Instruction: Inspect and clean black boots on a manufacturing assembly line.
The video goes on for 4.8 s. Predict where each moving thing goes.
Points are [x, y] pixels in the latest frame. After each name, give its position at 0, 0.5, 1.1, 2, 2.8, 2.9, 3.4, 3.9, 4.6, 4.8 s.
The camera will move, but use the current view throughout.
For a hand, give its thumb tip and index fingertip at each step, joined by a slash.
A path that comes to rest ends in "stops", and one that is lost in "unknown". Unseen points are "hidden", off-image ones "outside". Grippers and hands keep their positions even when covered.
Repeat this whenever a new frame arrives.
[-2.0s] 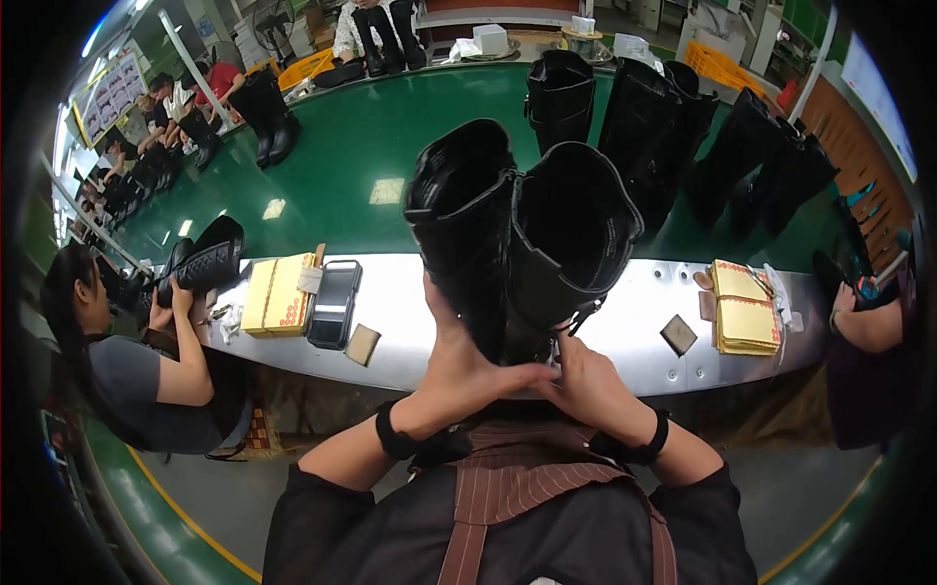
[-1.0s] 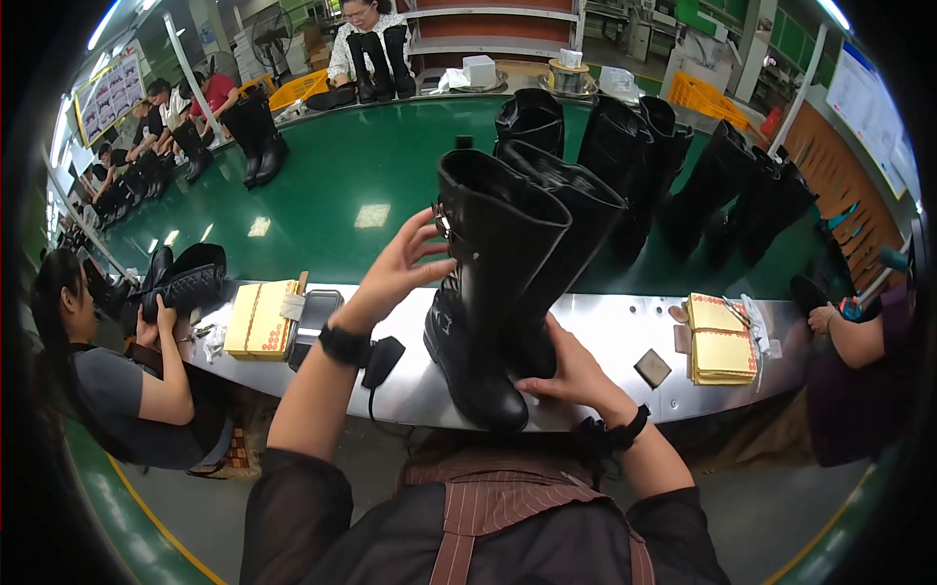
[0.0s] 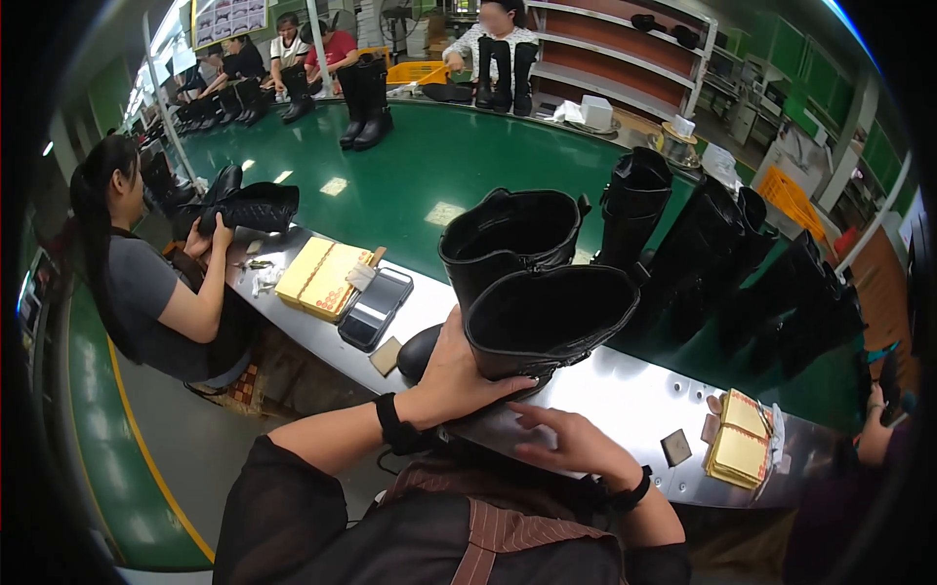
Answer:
pair of black buckled boots: [520, 314] [510, 277] [525, 115] [531, 134] [537, 117] stops
tall black quilted boot: [632, 212] [632, 212] [632, 212] [632, 212] [632, 212] [632, 212] [626, 214] [580, 228] [539, 257] [543, 265]
tall black quilted boot: [691, 260] [691, 260] [691, 260] [691, 260] [691, 260] [691, 260] [691, 260] [691, 260] [700, 352] [719, 350]
left hand: [521, 394]/[509, 317] [505, 321]/[491, 295] [530, 126]/[510, 124] [530, 197]/[509, 178] [541, 277]/[550, 254] [548, 292]/[555, 266] [593, 250]/[581, 237] [535, 273]/[523, 287] [527, 310]/[521, 316] [528, 315]/[520, 326]
right hand: [526, 446]/[525, 400] [595, 378]/[588, 375] [600, 390]/[594, 387] [600, 401]/[596, 397] [598, 388]/[596, 381] [611, 403]/[614, 393] [680, 428]/[687, 413] [696, 262]/[732, 208] [774, 307]/[788, 310] [787, 359]/[802, 363]

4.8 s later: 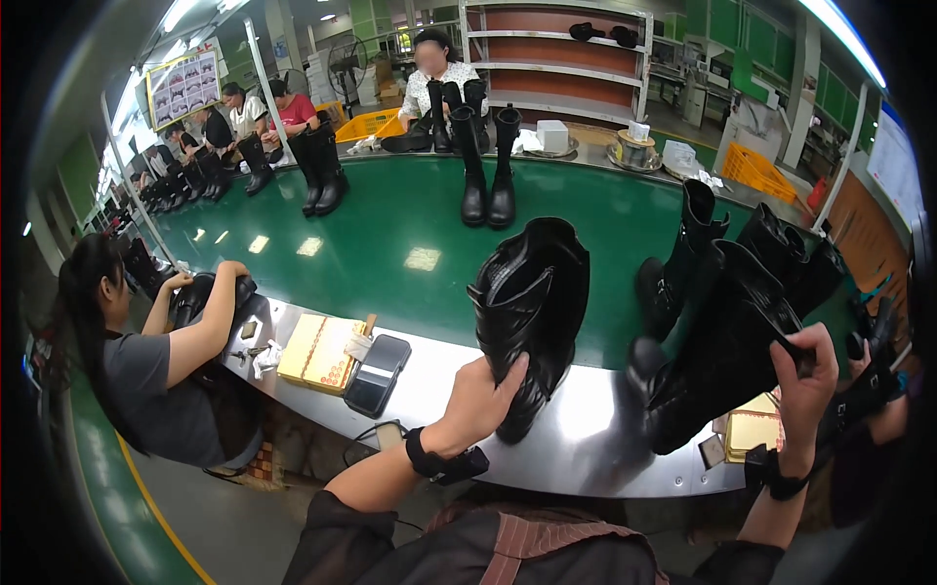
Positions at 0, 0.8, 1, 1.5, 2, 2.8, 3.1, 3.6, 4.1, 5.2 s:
tall black quilted boot: [530, 325] [558, 337] [571, 339] [562, 379] [539, 401] [552, 341] [492, 333] [489, 336] [521, 339] [596, 312]
tall black quilted boot: [710, 351] [742, 368] stops
left hand: [524, 361]/[519, 371] [536, 378]/[535, 360] [544, 414]/[566, 384] [531, 493]/[570, 480] [495, 515]/[525, 508] [529, 450]/[485, 312] [515, 390]/[512, 377] [528, 430]/[526, 410] [533, 433]/[528, 401] [603, 346]/[620, 308]
right hand: [776, 345]/[790, 346] [784, 399]/[795, 398] [670, 410]/[673, 396] [562, 433]/[567, 368] [546, 461]/[586, 343] [571, 398]/[565, 374] [558, 413]/[561, 410] [537, 413]/[537, 430] [583, 380]/[579, 413] [586, 370]/[575, 391]

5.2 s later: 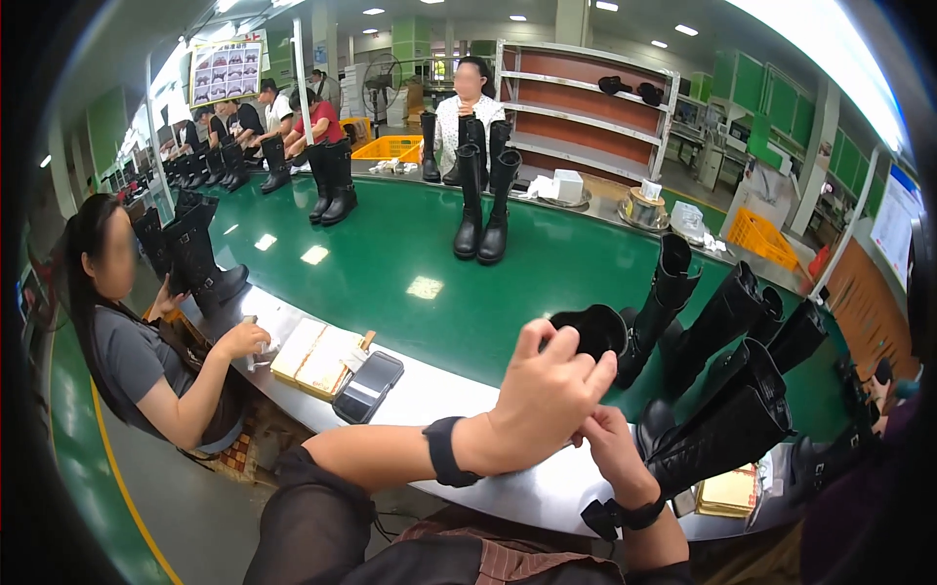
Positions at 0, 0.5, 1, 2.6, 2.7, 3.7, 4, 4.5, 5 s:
tall black quilted boot: [586, 358] [560, 376] [562, 380] [464, 357] [464, 357] [440, 403] [439, 438] [434, 447] [455, 342]
left hand: [589, 389]/[608, 357] [562, 387]/[521, 332] [558, 424]/[516, 353] [536, 449]/[544, 418] [535, 451]/[544, 418] [512, 504]/[526, 468] [507, 503]/[522, 466] [496, 494]/[510, 458] [485, 471]/[496, 423]
right hand: [570, 411]/[557, 429] [573, 418]/[559, 436] [575, 422]/[563, 441] [575, 402]/[583, 375] [576, 401]/[583, 375] [635, 401]/[649, 361] [647, 402]/[645, 375] [638, 408]/[626, 390] [591, 387]/[591, 368]

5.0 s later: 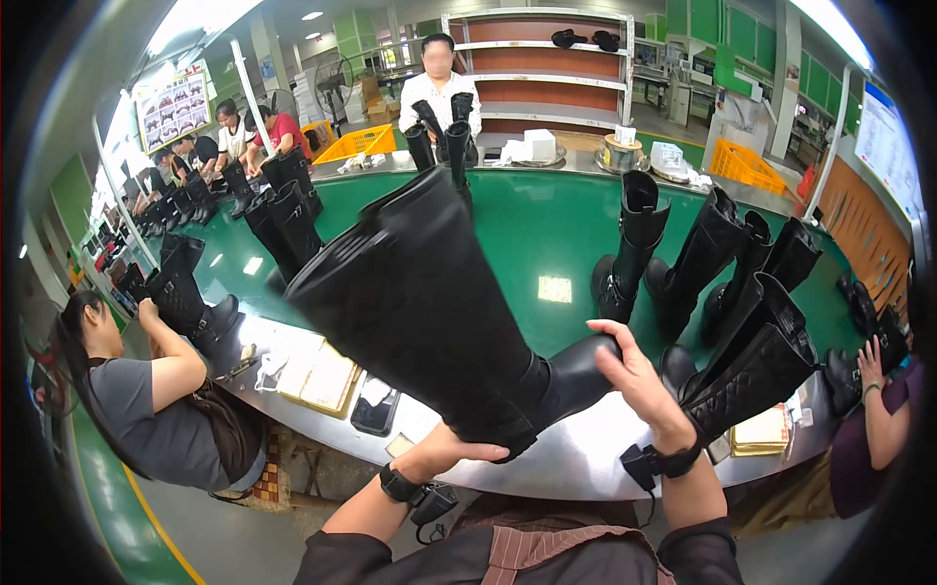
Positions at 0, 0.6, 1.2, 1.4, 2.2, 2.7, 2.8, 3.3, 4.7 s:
tall black quilted boot: [447, 329] [561, 288] [575, 314] [580, 323] [449, 327] [438, 353] stops
tall black quilted boot: [747, 366] [747, 366] [747, 366] [747, 366] [747, 366] [745, 384] [741, 379] [677, 385] [685, 372]
left hand: [505, 456]/[508, 404] [526, 453]/[519, 368] [530, 463]/[526, 381] [533, 469]/[530, 385] [459, 408]/[442, 383] [443, 440]/[413, 447] [475, 447]/[456, 460] [611, 434]/[604, 438] [640, 358]/[623, 413]
right hand: [599, 349]/[595, 328] [574, 368]/[544, 381] [567, 367]/[539, 382] [560, 373]/[537, 380] [665, 463]/[672, 454] [716, 400]/[718, 388] [728, 393]/[720, 385] [673, 400]/[657, 401] [634, 430]/[641, 407]

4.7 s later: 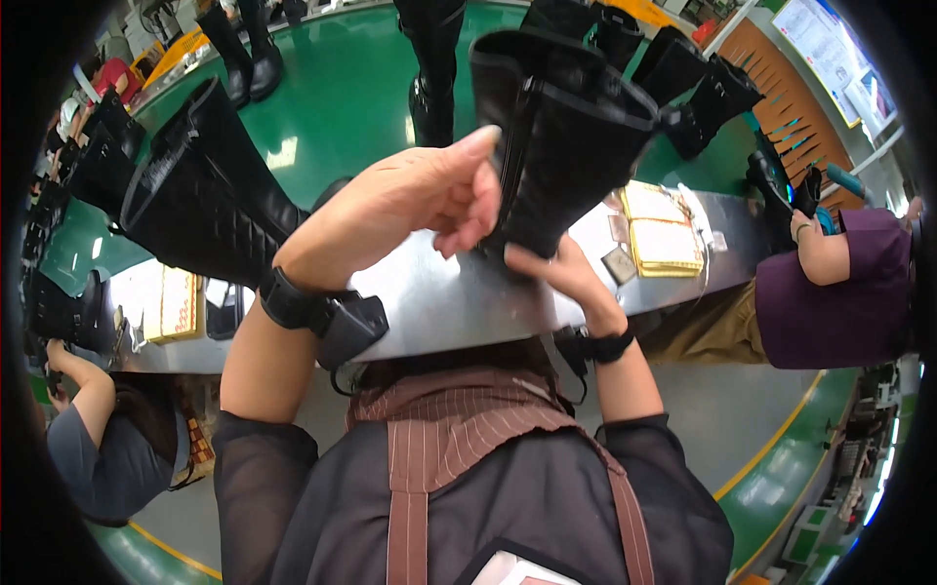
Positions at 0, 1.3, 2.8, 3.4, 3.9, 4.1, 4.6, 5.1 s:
tall black quilted boot: [553, 154] [625, 243] [629, 203] [290, 180] [270, 278] [287, 281] [313, 162] [301, 143]
left hand: [476, 138]/[468, 221] [398, 148]/[402, 120] [466, 202]/[434, 138] [408, 204]/[470, 252] [427, 270]/[444, 308] [427, 290]/[436, 325] [458, 289]/[460, 286] [412, 224]/[457, 236]
right hand: [511, 251]/[515, 222] [577, 282]/[578, 258] [579, 262]/[578, 234] [489, 226]/[522, 152] [538, 207]/[537, 129] [543, 181]/[530, 169] [478, 180]/[514, 193] [500, 214]/[511, 200]

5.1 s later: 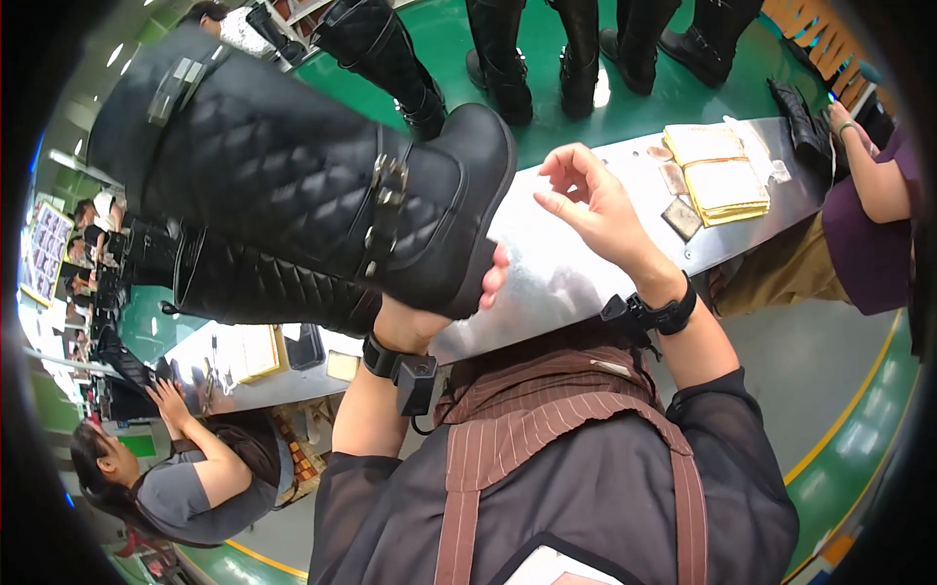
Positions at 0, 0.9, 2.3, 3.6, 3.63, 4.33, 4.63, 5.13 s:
tall black quilted boot: [307, 190] [452, 135] [464, 172] [463, 193] [463, 194] [469, 195] [472, 199] [485, 200]
brown square cleaning pad: [681, 219] [681, 219] [592, 216] [536, 239] [535, 243] [544, 231] [557, 283] [557, 235]
left hand: [443, 231]/[496, 229] [436, 207]/[507, 210] [458, 237]/[515, 237] [459, 253]/[513, 257] stops
right hand: [535, 196]/[543, 180] [502, 169]/[507, 157] [582, 231]/[589, 208] [516, 235]/[519, 227] [511, 238]/[516, 227] [526, 225]/[515, 218] [528, 269]/[516, 232] [533, 229]/[535, 231]

